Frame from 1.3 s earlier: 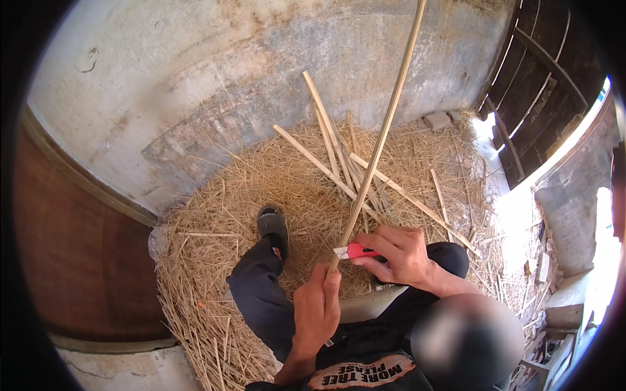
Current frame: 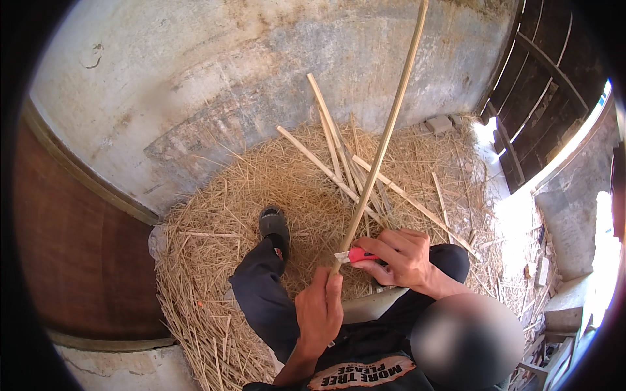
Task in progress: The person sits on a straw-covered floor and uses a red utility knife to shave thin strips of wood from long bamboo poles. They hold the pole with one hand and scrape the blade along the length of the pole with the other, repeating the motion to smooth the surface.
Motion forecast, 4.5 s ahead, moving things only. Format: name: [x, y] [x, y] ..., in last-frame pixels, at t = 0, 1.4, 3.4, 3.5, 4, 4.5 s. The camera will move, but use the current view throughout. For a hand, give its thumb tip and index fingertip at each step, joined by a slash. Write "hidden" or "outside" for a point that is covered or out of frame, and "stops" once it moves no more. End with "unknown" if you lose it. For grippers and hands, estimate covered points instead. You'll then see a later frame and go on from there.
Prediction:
long bamboo strip: [379, 159] [390, 208] [372, 211] [373, 211] [378, 212] [384, 215]
red utility knife: [363, 254] [435, 143] [455, 172] [451, 172] [426, 179] [416, 185]
left hand: [335, 274]/[336, 280] [329, 317]/[329, 322] [319, 292]/[336, 316] [319, 293]/[337, 317] [325, 291]/[343, 312] [332, 292]/[345, 307]
right hand: [356, 263]/[361, 242] [428, 140]/[432, 134] [446, 154]/[442, 141] [442, 155]/[438, 142] [406, 184]/[405, 190] [399, 186]/[395, 168]

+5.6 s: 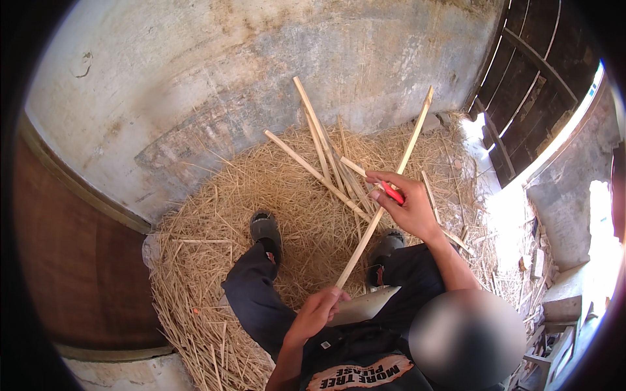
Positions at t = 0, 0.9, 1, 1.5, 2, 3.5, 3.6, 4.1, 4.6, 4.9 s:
long bamboo strip: [381, 209] [382, 170] [378, 167] [372, 165] [365, 166] [377, 167] [375, 167] [367, 167] stops
red utility knife: [393, 193] [427, 182] [406, 217] [355, 272] [351, 272] [362, 265] [359, 269] [352, 271] stops
left hand: [334, 288]/[347, 301] [339, 286]/[347, 292] [336, 285]/[343, 290] [340, 284]/[340, 280] [338, 277]/[333, 277] [330, 289]/[330, 295] [332, 287]/[330, 291] [334, 284]/[330, 287] [332, 287]/[327, 290] [331, 290]/[327, 291]
right hand: [374, 192]/[372, 173] [419, 187]/[412, 181] [395, 222]/[397, 209] [349, 282]/[352, 260] [348, 282]/[350, 259] [353, 271]/[359, 255] [349, 279]/[354, 260] stops

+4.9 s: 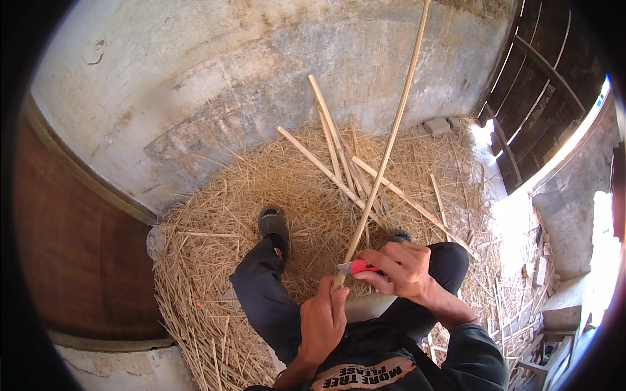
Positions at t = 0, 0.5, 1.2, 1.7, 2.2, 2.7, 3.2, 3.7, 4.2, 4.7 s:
long bamboo strip: [383, 165] [400, 180] [396, 169] [390, 168] [391, 169] [395, 174] [399, 188] [396, 176] [395, 176] [384, 218]
red utility knife: [365, 267] [416, 204] [373, 269] [367, 272] [369, 269] [388, 242] [412, 212] [411, 212] [402, 222] [434, 149]
left hand: [343, 286]/[338, 287] [348, 303]/[341, 306] [340, 291]/[341, 300] [347, 286]/[341, 288] [347, 286]/[340, 288] [345, 297]/[338, 297] [339, 308]/[337, 309] [353, 287]/[360, 278] [347, 297]/[350, 301] [332, 324]/[334, 326]
right hand: [357, 275]/[365, 255] [400, 211]/[406, 202] [361, 278]/[369, 259] [358, 281]/[366, 263] [359, 278]/[368, 258] [375, 252]/[383, 238] [399, 215]/[405, 202] [397, 216]/[402, 203] [395, 223]/[401, 209] [427, 144]/[431, 139]

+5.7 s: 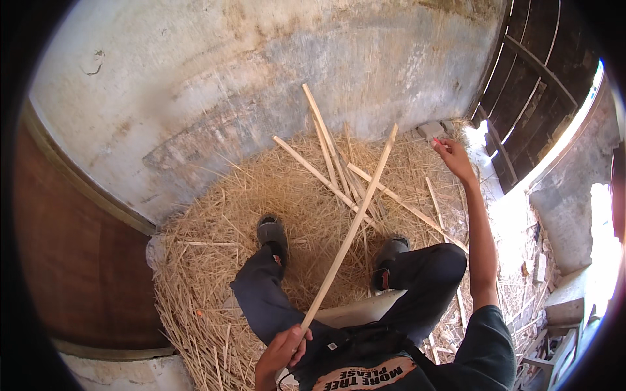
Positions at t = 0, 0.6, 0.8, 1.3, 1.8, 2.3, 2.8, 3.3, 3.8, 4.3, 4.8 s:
long bamboo strip: [351, 235] [378, 216] [382, 208] [384, 180] [382, 175] [384, 187] [375, 206] [368, 224] [354, 225] [366, 181] [371, 178]
red utility knife: [441, 146] [429, 164] [431, 167] [385, 244] [366, 260] [390, 232] [399, 197] [408, 159] [439, 151] [373, 246] [362, 260]
left hand: [297, 326]/[310, 340] [311, 307]/[334, 317] [321, 290]/[348, 301] [333, 278]/[347, 297] [338, 275]/[347, 294] [340, 285]/[344, 305] [334, 303]/[339, 322] [330, 316]/[335, 330] [315, 310]/[322, 327] [327, 281]/[332, 297] [337, 280]/[334, 292]
right hand: [434, 142]/[436, 145] [406, 157]/[402, 158] [407, 160]/[401, 156] [373, 253]/[382, 233] [360, 270]/[367, 248] [374, 244]/[383, 226] [389, 205]/[397, 191] [403, 158]/[406, 149] [436, 149]/[437, 153] [364, 256]/[369, 239] [356, 270]/[361, 250]

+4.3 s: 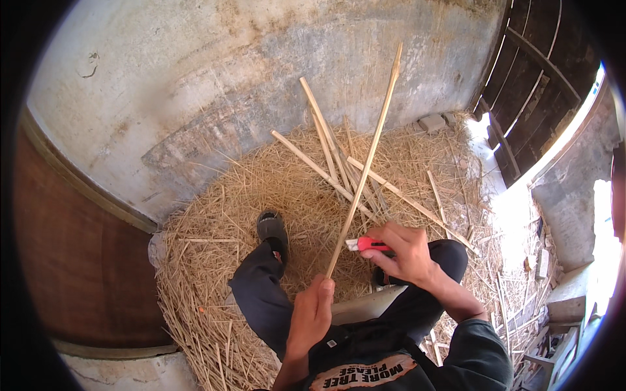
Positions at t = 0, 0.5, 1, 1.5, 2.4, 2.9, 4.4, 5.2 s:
long bamboo strip: [364, 177] [369, 174] [368, 182] [371, 224] [371, 178] [372, 179] [371, 214] [359, 226]
red utility knife: [371, 244] [360, 258] [372, 239] [421, 157] [368, 259] [362, 264] [404, 191] [405, 149]
left hand: [324, 280]/[330, 295] [334, 279]/[332, 290] [337, 285]/[333, 295] [334, 311]/[329, 319] [339, 280]/[334, 287] [341, 281]/[333, 287] [334, 310]/[328, 317] [327, 316]/[323, 324]
right hand: [362, 254]/[367, 237] [353, 269]/[358, 248] [367, 242]/[373, 226] [414, 154]/[419, 149] [359, 269]/[362, 249] [355, 275]/[358, 254] [395, 192]/[400, 181] [396, 150]/[401, 141]

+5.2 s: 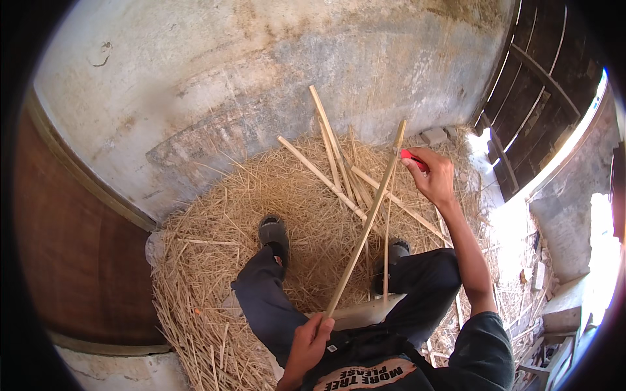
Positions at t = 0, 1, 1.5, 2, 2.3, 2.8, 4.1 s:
long bamboo strip: [365, 233] [374, 242] [349, 236] [352, 238] [353, 243] [318, 241] [374, 212]
red utility knife: [413, 159] [456, 137] [433, 155] [426, 160] [424, 160] [445, 159] [410, 195]
thin bamboo sliver: hidden hidden [412, 138] [441, 148] [439, 140] hidden hidden
left hand: [331, 320]/[326, 328] [327, 324]/[325, 333] [315, 317]/[307, 324] [317, 317]/[308, 325] [316, 318]/[308, 328] [298, 310]/[304, 324] [328, 284]/[353, 300]
right hand: [405, 160]/[409, 151] [446, 134]/[448, 134] [414, 158]/[416, 150] [402, 161]/[403, 157] [405, 163]/[405, 162] [429, 148]/[423, 156] [384, 201]/[381, 193]

